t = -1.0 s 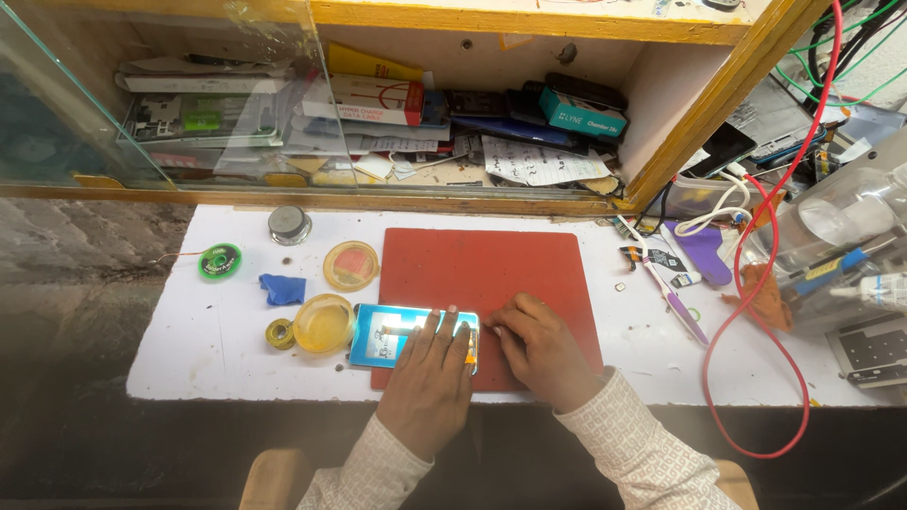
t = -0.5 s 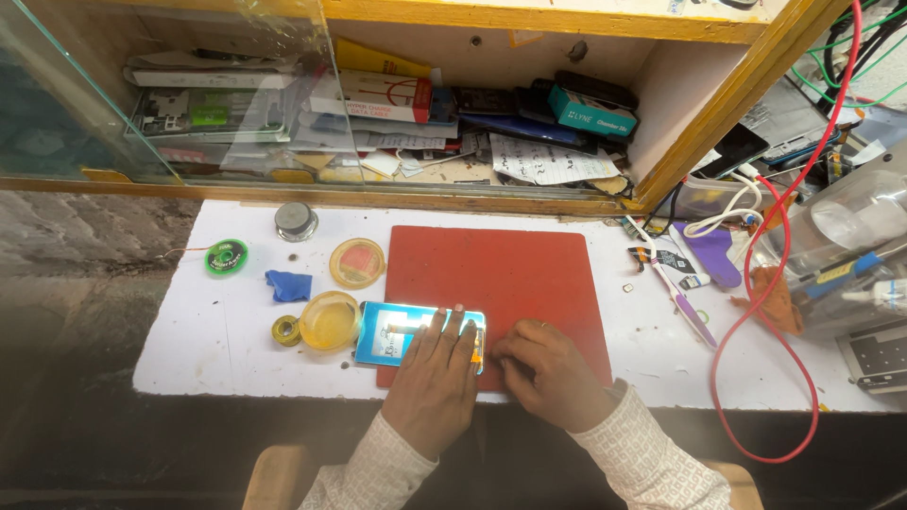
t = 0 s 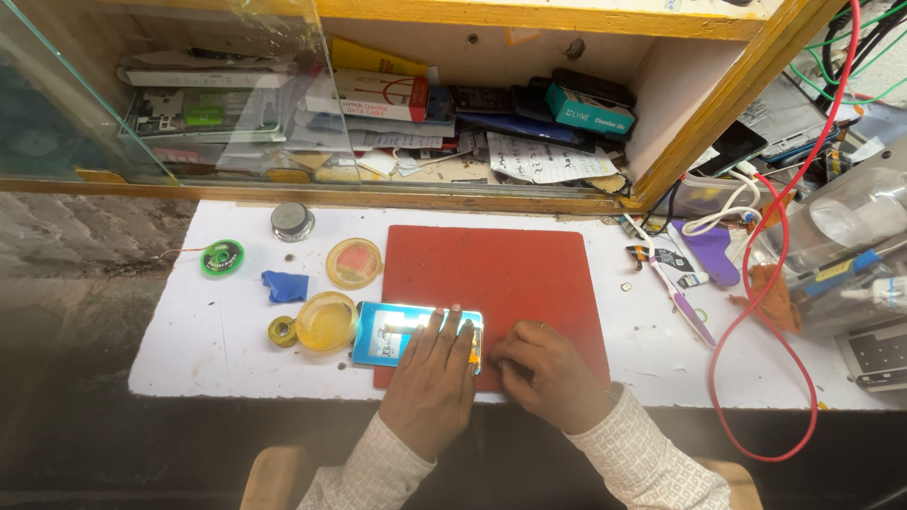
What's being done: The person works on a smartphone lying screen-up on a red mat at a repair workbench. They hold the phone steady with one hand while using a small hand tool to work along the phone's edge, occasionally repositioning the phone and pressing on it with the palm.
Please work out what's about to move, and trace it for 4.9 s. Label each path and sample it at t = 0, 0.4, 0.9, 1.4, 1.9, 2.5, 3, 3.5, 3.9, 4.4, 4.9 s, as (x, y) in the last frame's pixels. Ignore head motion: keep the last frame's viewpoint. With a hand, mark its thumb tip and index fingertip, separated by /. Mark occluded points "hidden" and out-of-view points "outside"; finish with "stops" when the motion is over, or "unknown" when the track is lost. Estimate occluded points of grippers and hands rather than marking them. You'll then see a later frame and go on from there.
thin metal pry tool: (492, 363) (492, 356) (492, 359) (491, 354) (491, 351) (492, 358) (492, 347) (507, 330) (494, 337) stops
right hand: (506, 366)/(496, 357) (504, 358)/(496, 350) (503, 363)/(493, 356) (505, 357)/(497, 349) (507, 355)/(497, 346) (507, 364)/(493, 355) (509, 353)/(497, 343) (521, 336)/(514, 326) (508, 335)/(505, 329) (510, 347)/(500, 336) (507, 346)/(500, 340)

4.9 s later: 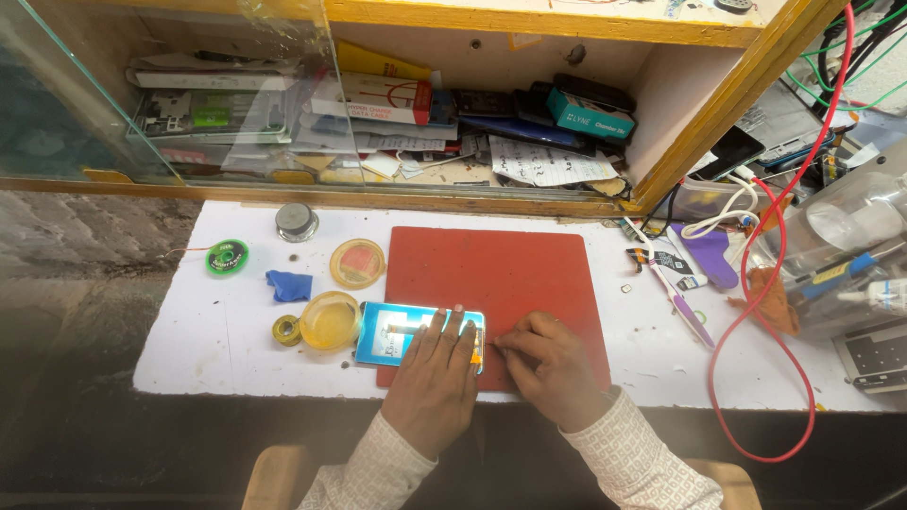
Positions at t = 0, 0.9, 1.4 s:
thin metal pry tool: (493, 344) (501, 311) (610, 294)
right hand: (508, 348)/(501, 342) (510, 316)/(507, 308) (616, 282)/(624, 272)

